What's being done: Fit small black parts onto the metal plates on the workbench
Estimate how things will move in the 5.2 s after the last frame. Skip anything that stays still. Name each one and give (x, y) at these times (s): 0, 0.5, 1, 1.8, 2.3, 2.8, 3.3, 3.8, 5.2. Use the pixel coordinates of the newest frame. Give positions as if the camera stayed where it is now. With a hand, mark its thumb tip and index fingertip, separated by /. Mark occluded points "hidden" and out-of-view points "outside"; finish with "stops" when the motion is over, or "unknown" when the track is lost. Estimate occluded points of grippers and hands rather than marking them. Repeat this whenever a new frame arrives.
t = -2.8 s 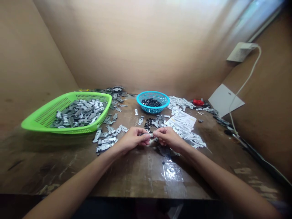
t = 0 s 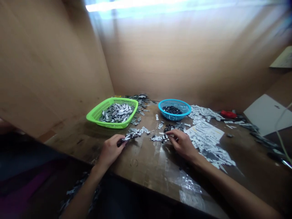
bunch of metal plates: (128, 137) (117, 134) hidden hidden hidden hidden hidden hidden hidden
bunch of metal plates: (142, 131) (133, 134) (128, 112) hidden hidden hidden hidden hidden hidden
pile of dark grey metal plates: (142, 100) (142, 100) (142, 100) (142, 100) (138, 101) (141, 110) (152, 118) (153, 116) (153, 116)
left hand: (126, 142)/(127, 139) (118, 137)/(117, 135) (100, 113)/(93, 105) (150, 135)/(149, 132) (139, 121)/(133, 113) (147, 126)/(141, 119) (142, 116)/(141, 111) (133, 117)/(129, 116) (164, 130)/(161, 131)
right hand: (171, 137)/(167, 135) (129, 141)/(126, 136) (126, 117)/(124, 109) (155, 124)/(156, 125) (136, 101)/(137, 98) (137, 107)/(138, 101) (156, 118)/(155, 111) (201, 119)/(200, 113) (171, 123)/(169, 123)

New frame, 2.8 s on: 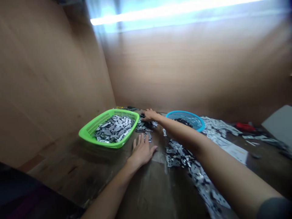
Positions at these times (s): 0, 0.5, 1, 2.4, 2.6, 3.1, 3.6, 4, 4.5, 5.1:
pile of dark grey metal plates: (147, 124) (163, 137) (164, 134) stops
metal plate: hidden hidden hidden (183, 161) (185, 161) (193, 168) (192, 167) (193, 169) (194, 170) (189, 164)
left hand: (156, 146)/(148, 135) (152, 137)/(150, 129) (140, 136)/(135, 134) (180, 154)/(176, 154) (182, 157)/(179, 160) (191, 169)/(187, 172) (191, 167)/(187, 171) (191, 168)/(187, 172) (192, 170)/(188, 173) (188, 165)/(183, 167)
right hand: (142, 121)/(142, 114) (168, 137)/(166, 128) (221, 137)/(218, 128) (185, 141)/(182, 140) (183, 142)/(180, 142) (207, 167)/(202, 165) (204, 172)/(200, 169) (225, 152)/(221, 149) (228, 148)/(224, 146) (212, 163)/(208, 161)

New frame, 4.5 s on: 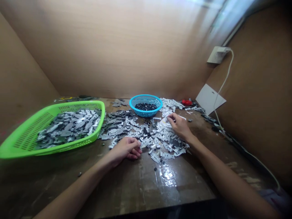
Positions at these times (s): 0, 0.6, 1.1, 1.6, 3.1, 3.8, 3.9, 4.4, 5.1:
metal plate: (144, 144) (140, 140) (143, 144) (134, 134) (142, 144) (141, 142) (142, 142) (143, 144) (144, 145)
thin white strip: hidden hidden hidden hidden hidden hidden hidden (153, 131) (148, 138)
left hand: (142, 144)/(141, 148) (139, 141)/(137, 144) (140, 144)/(139, 147) (132, 134)/(129, 137) (140, 144)/(139, 148) (140, 143)/(138, 146) (140, 143)/(138, 147) (141, 146)/(139, 150) (141, 147)/(140, 151)
right hand: (170, 119)/(168, 119) (159, 134)/(157, 133) (152, 144)/(148, 142) (151, 138)/(148, 137) (147, 144)/(143, 143) (164, 138)/(158, 138) (163, 142)/(159, 142) (159, 135)/(154, 131) (151, 139)/(151, 139)

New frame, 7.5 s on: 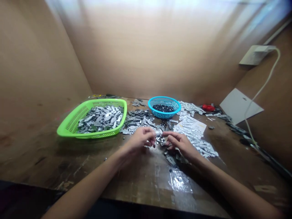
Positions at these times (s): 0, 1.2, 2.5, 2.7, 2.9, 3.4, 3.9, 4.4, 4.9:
metal plate: hidden (158, 132) (158, 139) (158, 139) (159, 139) (162, 146) (162, 146) (162, 145) (158, 142)
left hand: (155, 133)/(155, 136) (156, 133)/(154, 136) (157, 140)/(154, 143) (157, 139)/(154, 143) (157, 140)/(154, 143) (160, 146)/(157, 149) (160, 145)/(157, 148) stops
right hand: (169, 138)/(164, 137) (165, 133)/(164, 131) (168, 140)/(162, 130) (167, 140)/(163, 130) (169, 135)/(165, 131) (168, 135)/(166, 134) (170, 132)/(168, 132) (166, 134)/(165, 134) (163, 146)/(160, 146)

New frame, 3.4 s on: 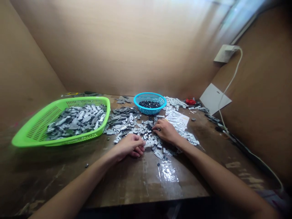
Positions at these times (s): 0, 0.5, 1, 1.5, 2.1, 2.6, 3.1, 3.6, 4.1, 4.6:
thin white strip: hidden hidden hidden hidden hidden hidden hidden (155, 128) (152, 133) (151, 135)
right hand: (155, 131)/(153, 130) (157, 128)/(155, 128) (153, 130)/(152, 130) (149, 143)/(147, 143) (150, 143)/(148, 142) (166, 120)/(164, 121) (164, 116)/(160, 115) (162, 128)/(159, 126) (154, 134)/(154, 134) (155, 134)/(155, 134)

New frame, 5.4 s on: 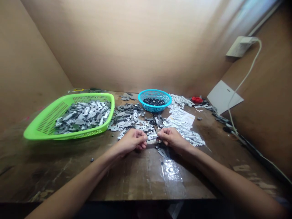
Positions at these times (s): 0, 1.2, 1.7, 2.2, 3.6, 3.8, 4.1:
metal plate: hidden hidden hidden (145, 130) (152, 136) stops
left hand: (150, 137)/(147, 141) (121, 110)/(131, 111) (142, 124)/(141, 125) (142, 124)/(143, 129) (149, 136)/(148, 141) stops
right hand: (159, 133)/(160, 139) (159, 121)/(156, 119) (153, 121)/(153, 121) (153, 119)/(150, 119) (159, 134)/(157, 133) (160, 133)/(157, 133) (160, 133)/(158, 131)

